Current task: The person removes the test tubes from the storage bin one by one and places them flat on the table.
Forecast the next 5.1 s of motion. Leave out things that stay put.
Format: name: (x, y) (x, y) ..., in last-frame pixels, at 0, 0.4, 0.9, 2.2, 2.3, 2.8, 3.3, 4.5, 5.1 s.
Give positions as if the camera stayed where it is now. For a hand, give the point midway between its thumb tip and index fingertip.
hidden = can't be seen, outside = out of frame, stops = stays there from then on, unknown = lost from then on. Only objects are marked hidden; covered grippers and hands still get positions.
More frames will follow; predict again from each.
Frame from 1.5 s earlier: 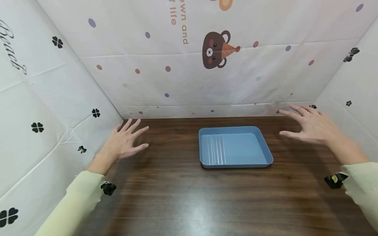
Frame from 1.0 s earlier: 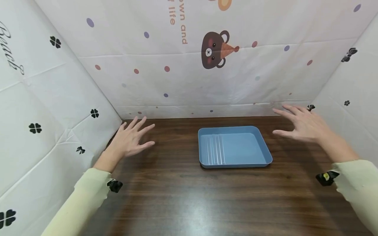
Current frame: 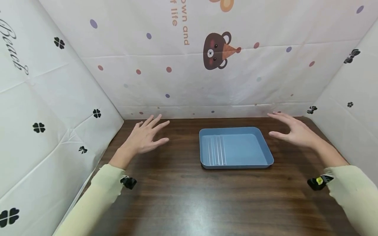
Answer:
right hand: (271, 124) (269, 129) (267, 139) (268, 147) stops

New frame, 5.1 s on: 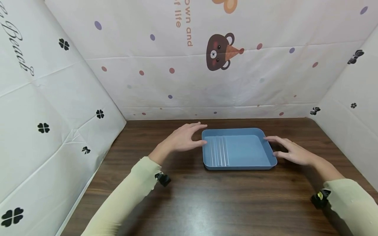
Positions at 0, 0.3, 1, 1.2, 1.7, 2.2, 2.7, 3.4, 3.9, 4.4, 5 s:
left hand: (208, 134) (212, 132) (215, 136) (215, 139) (215, 146) (214, 150) (213, 152) (211, 152) (212, 153) stops

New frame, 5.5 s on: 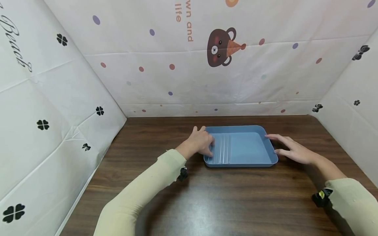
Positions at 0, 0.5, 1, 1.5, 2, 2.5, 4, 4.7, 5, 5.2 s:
clear test tube: (211, 149) (212, 149) (213, 145) (213, 144) (213, 140) (207, 137) (165, 135) (142, 139) (140, 141) (139, 143)
left hand: (215, 151) (217, 152) (218, 147) (219, 146) (219, 142) (213, 139) (168, 137) (144, 141) (142, 142) (142, 144)

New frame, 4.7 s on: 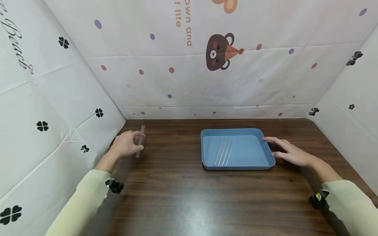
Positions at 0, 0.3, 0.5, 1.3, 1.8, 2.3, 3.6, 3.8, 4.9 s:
clear test tube: (141, 141) (138, 143) (138, 145) (138, 149) stops
left hand: (143, 142) (141, 144) (141, 146) (140, 151) (140, 151) (141, 149) (154, 140) (157, 140) (183, 135)

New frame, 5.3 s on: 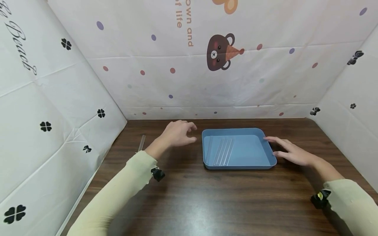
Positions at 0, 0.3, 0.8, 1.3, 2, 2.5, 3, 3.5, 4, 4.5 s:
left hand: (197, 135) (203, 136) (214, 137) (216, 143) (216, 149) stops

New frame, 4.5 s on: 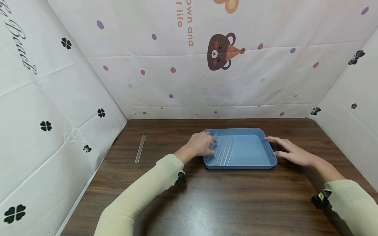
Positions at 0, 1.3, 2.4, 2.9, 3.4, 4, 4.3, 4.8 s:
clear test tube: (212, 148) (213, 139) (197, 140) (189, 138) (178, 138) (162, 138) (155, 139) (152, 143)
left hand: (217, 149) (218, 142) (202, 143) (193, 140) (181, 140) (165, 140) (159, 140) (156, 144)

